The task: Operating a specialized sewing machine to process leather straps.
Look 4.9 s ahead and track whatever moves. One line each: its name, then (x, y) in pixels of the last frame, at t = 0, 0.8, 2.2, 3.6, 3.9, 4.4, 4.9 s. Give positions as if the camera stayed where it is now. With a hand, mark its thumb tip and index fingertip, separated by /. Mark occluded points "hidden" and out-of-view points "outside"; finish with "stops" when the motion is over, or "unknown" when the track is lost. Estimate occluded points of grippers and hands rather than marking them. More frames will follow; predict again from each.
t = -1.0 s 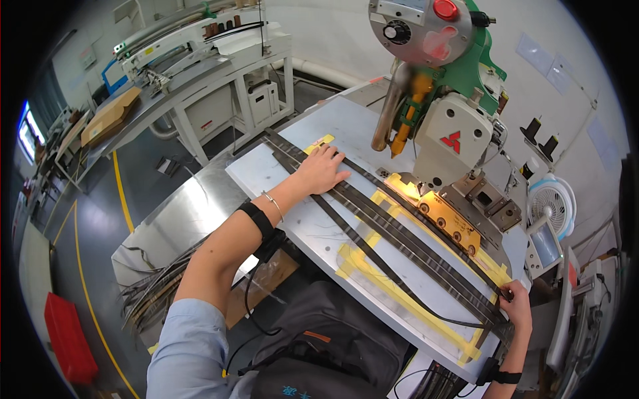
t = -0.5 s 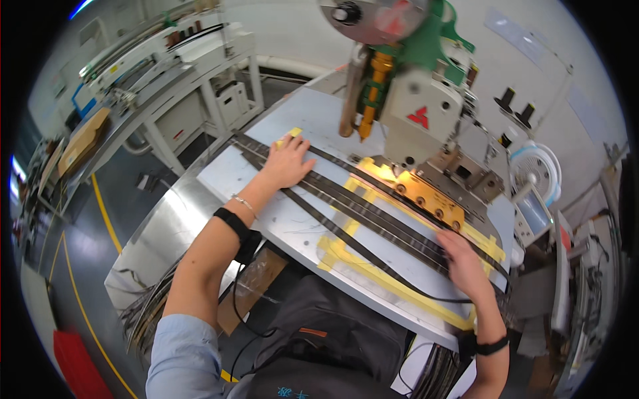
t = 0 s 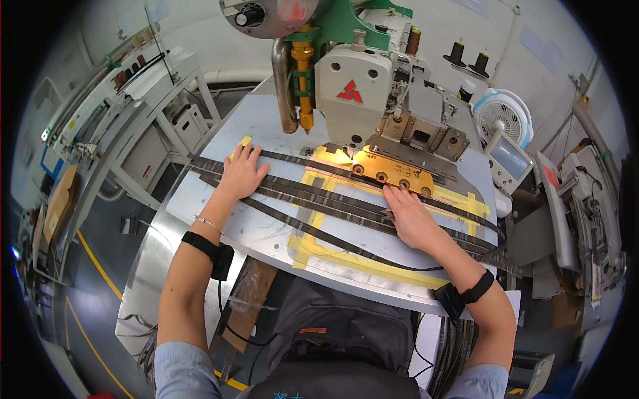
dark leather strap: (321, 235) (321, 235) (347, 238) (348, 229) (357, 233) (360, 240) (376, 252)
dark leather strap: (374, 183) (374, 183) (373, 169) stops
small black thread snips: (387, 213) (387, 213) (402, 260) (474, 251) (471, 253) (471, 266) (468, 271)
left hand: (265, 166)/(257, 148) (275, 170)/(267, 148) (335, 223)/(327, 228) (325, 232)/(339, 232) (314, 227)/(328, 228) (322, 238)/(324, 234) (317, 258)/(319, 248)
right hand: (393, 212)/(388, 188) (393, 213)/(389, 187) (402, 261)/(398, 255) (463, 258)/(464, 255) (460, 259)/(462, 253) (468, 269)/(476, 260) (469, 269)/(476, 263)

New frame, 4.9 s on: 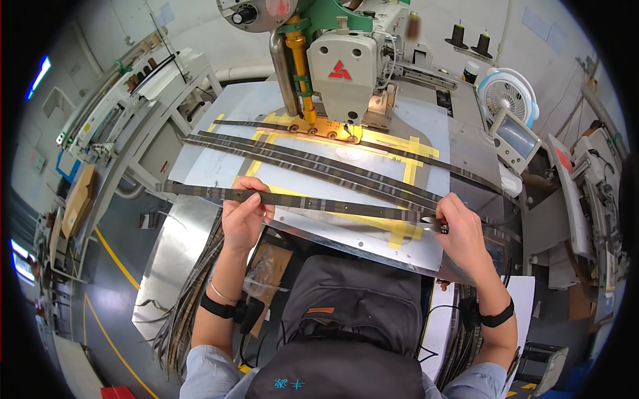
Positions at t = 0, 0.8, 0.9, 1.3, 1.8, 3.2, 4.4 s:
dark leather strap: (334, 206) (328, 211) (324, 216) (268, 220) (85, 290) hidden hidden
small black thread snips: (435, 225) (422, 223) (434, 202) (395, 193) (399, 189) (325, 137) (307, 131)
left hand: (255, 194)/(260, 187) (281, 209)/(284, 199) (261, 212)/(261, 205) (81, 248)/(85, 241) (37, 271)/(31, 260) (222, 159)/(221, 150) (274, 157)/(266, 151)
right hand: (440, 226)/(444, 217) (425, 221)/(428, 214) (420, 207)/(427, 201) (391, 205)/(392, 186) (394, 203)/(392, 185) (321, 142)/(321, 140) (302, 135)/(307, 134)

